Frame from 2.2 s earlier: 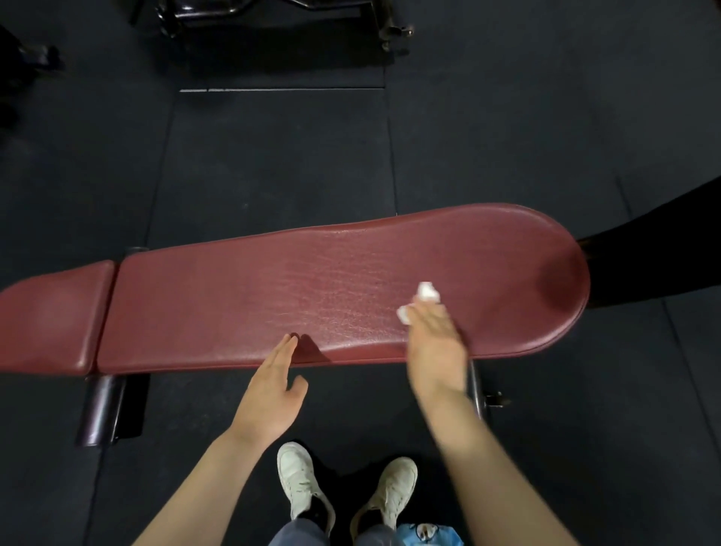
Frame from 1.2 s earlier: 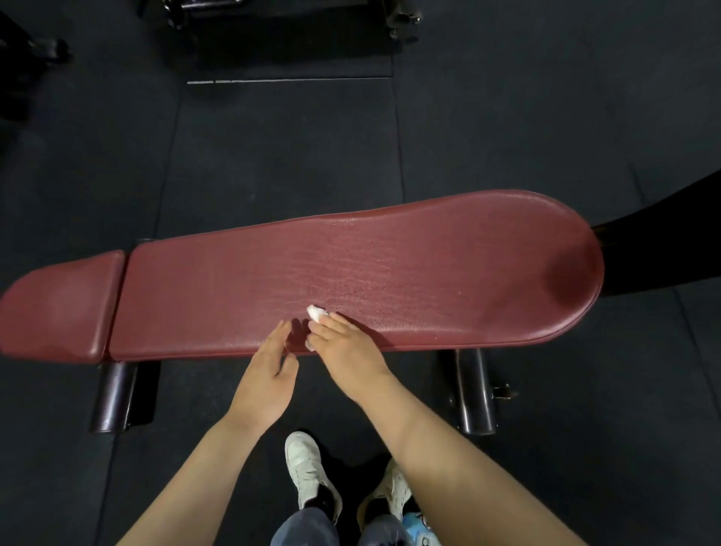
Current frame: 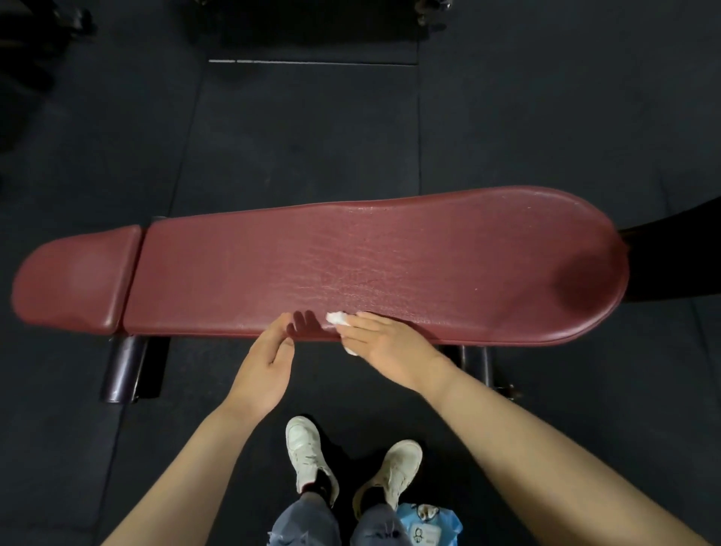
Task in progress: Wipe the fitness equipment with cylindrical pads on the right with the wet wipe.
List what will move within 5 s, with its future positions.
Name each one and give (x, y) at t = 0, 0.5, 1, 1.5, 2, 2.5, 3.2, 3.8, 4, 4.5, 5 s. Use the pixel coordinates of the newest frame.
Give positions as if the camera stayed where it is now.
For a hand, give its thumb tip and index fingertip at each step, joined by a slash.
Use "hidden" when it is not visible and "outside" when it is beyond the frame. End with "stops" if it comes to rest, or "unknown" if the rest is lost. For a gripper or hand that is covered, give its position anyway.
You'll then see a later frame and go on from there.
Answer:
white wet wipe: (339, 324) (541, 333) (602, 323) (602, 270) (588, 219) (518, 171) (490, 179) (476, 174) (476, 250) (444, 173) (423, 264)
left hand: (288, 337)/(295, 309) (390, 340)/(389, 302) (429, 341)/(433, 299) (440, 288)/(456, 252) (422, 262)/(439, 225) (394, 261)/(413, 225) (355, 296)/(372, 257) (346, 306)/(359, 266) (347, 307)/(360, 266) (346, 309)/(357, 266) (341, 312)/(352, 271)
right hand: (363, 348)/(354, 348) (578, 376)/(543, 334) (599, 342)/(584, 325) (615, 273)/(612, 279) (608, 211)/(606, 221) (525, 170)/(525, 176) (496, 178)/(498, 184) (480, 168)/(483, 179) (487, 264)/(484, 258) (452, 181)/(448, 177) (430, 274)/(428, 274)

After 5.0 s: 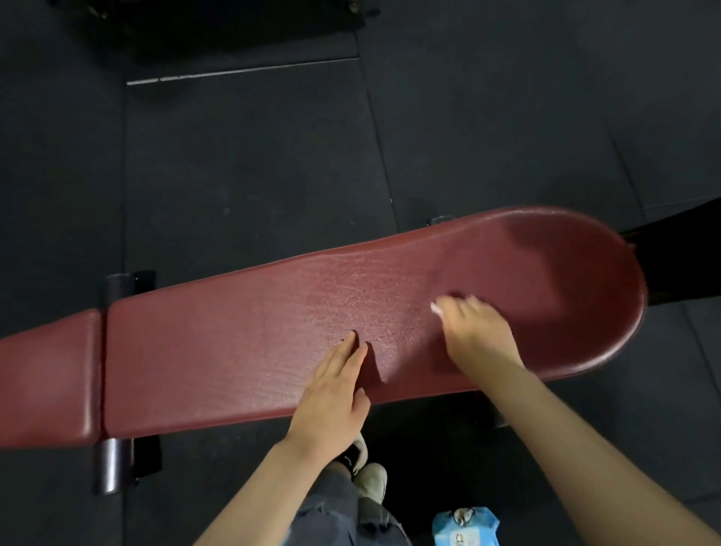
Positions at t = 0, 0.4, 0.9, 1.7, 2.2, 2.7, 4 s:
white wet wipe: (436, 308) (430, 324) (402, 213) (356, 277) (330, 266) (330, 379) (300, 376)
left hand: (362, 383)/(364, 334) (349, 383)/(349, 334) (341, 387)/(342, 338) (314, 390)/(312, 342) (308, 393)/(302, 347) (296, 394)/(289, 349) (273, 436)/(264, 388)
right hand: (447, 318)/(445, 320) (436, 356)/(423, 343) (406, 219)/(405, 212) (369, 293)/(354, 285) (345, 261)/(338, 258) (336, 367)/(340, 373) (302, 382)/(298, 374)

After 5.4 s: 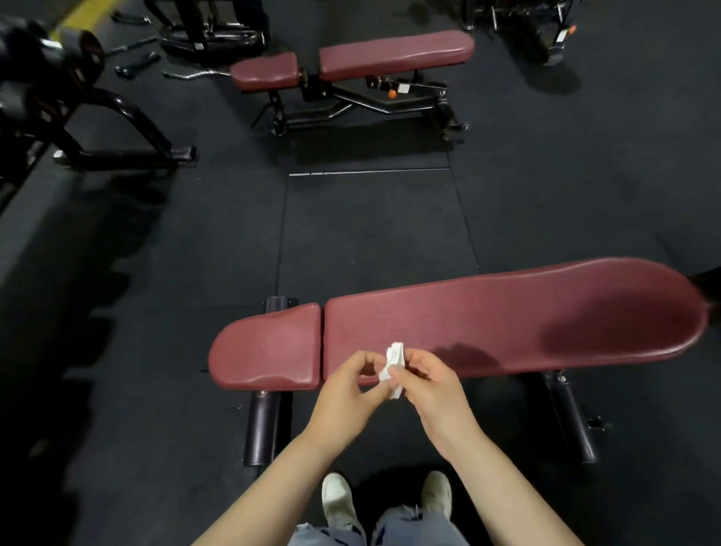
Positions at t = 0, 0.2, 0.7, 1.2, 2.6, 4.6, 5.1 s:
white wet wipe: (393, 368) (384, 367) (397, 338) (417, 306) (392, 319) (423, 293) (420, 307)
left hand: (398, 380)/(392, 370) (379, 365)/(378, 361) (383, 321)/(393, 330) (425, 306)/(416, 303) (376, 313)/(381, 303) (319, 338)/(324, 321) (322, 336)/(326, 321)
right hand: (390, 369)/(390, 354) (389, 360)/(383, 349) (408, 329)/(401, 328) (421, 306)/(415, 302) (408, 326)/(399, 306) (441, 320)/(438, 305) (421, 323)/(414, 310)

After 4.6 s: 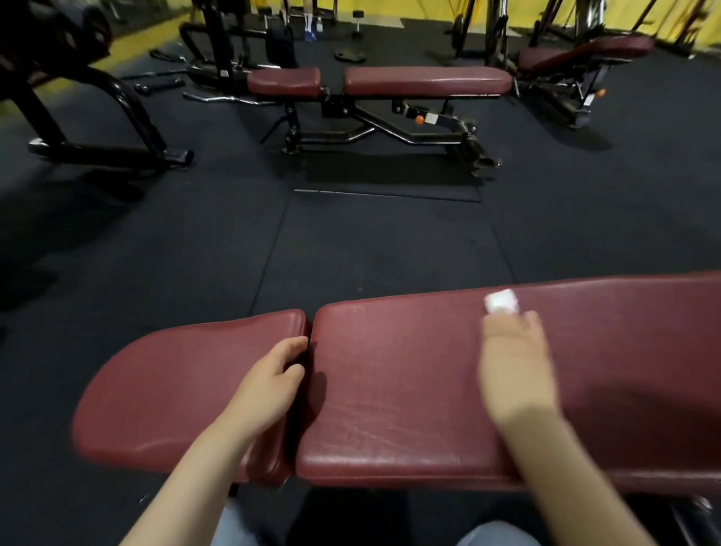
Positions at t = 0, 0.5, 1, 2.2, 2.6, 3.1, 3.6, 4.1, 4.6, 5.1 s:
white wet wipe: (501, 302) (508, 320) (333, 368) (279, 424) (603, 391) (415, 430) (342, 434) (336, 423) (317, 449) (325, 335)
left hand: (294, 369)/(309, 337) (300, 365)/(313, 339) (300, 362)/(311, 342) (297, 362)/(314, 343) (296, 366)/(311, 345) (297, 365)/(312, 342) (297, 367)/(311, 344) (292, 366)/(310, 346) (287, 363)/(308, 346) (271, 382)/(296, 347)
right hand: (542, 354)/(529, 327) (511, 353)/(491, 328) (371, 394)/(337, 365) (304, 461)/(290, 456) (649, 466)/(617, 421) (478, 469)/(438, 449) (358, 494)/(330, 473) (347, 424)/(343, 430) (314, 450)/(315, 451) (332, 330)/(337, 332)

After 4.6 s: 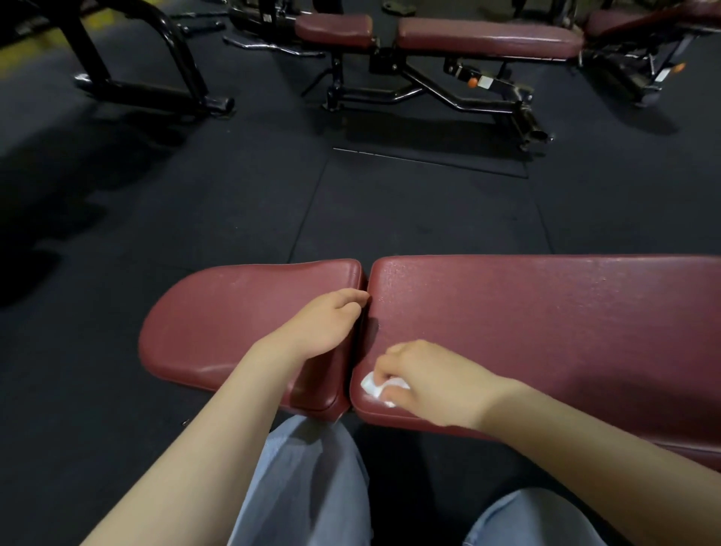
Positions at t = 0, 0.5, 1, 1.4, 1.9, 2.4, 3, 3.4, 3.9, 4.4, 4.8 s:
white wet wipe: (382, 388) (386, 285) (382, 348) (429, 287) (460, 347) (507, 356) (554, 375) (571, 340) (597, 293) (628, 243) (690, 367)
left hand: (350, 307)/(368, 294) (332, 323)/(357, 293) (344, 326)/(361, 291) (361, 326)/(366, 289) (389, 324)/(400, 286) (418, 322)/(399, 288) (445, 338)/(399, 292) (447, 333)/(400, 289) (439, 326)/(400, 290) stops
right hand: (381, 388)/(379, 390) (395, 280)/(397, 283) (391, 343)/(391, 350) (437, 281)/(440, 282) (466, 340)/(461, 341) (512, 350)/(506, 347) (573, 373)/(557, 364) (597, 359)/(568, 342) (625, 304)/(607, 297) (649, 253)/(646, 245) (713, 374)/(711, 383)

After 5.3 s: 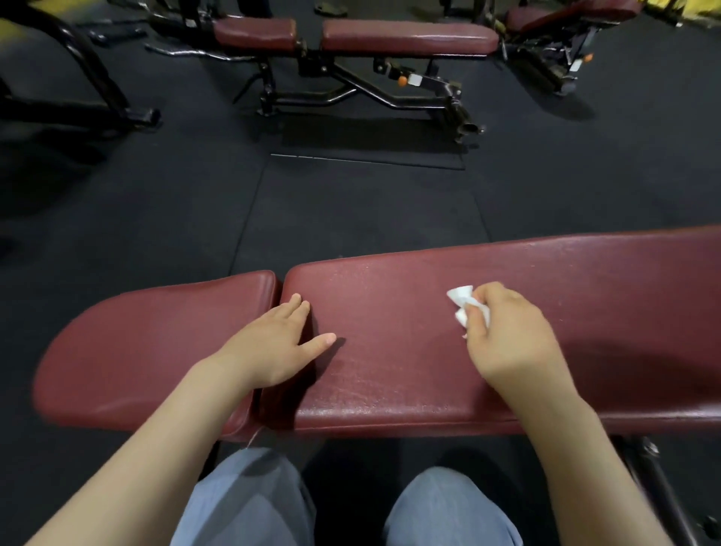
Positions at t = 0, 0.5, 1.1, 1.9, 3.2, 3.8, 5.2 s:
white wet wipe: (467, 305) (323, 306) (235, 295) (143, 285) (211, 311) (90, 336) (215, 362)
left hand: (333, 334)/(306, 294) (314, 327)/(303, 292) (102, 334)/(109, 303) (18, 342)/(35, 366) (5, 343)/(51, 346) outside/(57, 375) (50, 406)/(62, 356)
right hand: (474, 302)/(469, 305) (329, 304)/(333, 294) (238, 277)/(237, 274) (159, 290)/(161, 291) (224, 327)/(225, 321) (104, 346)/(102, 332) (218, 378)/(217, 371)

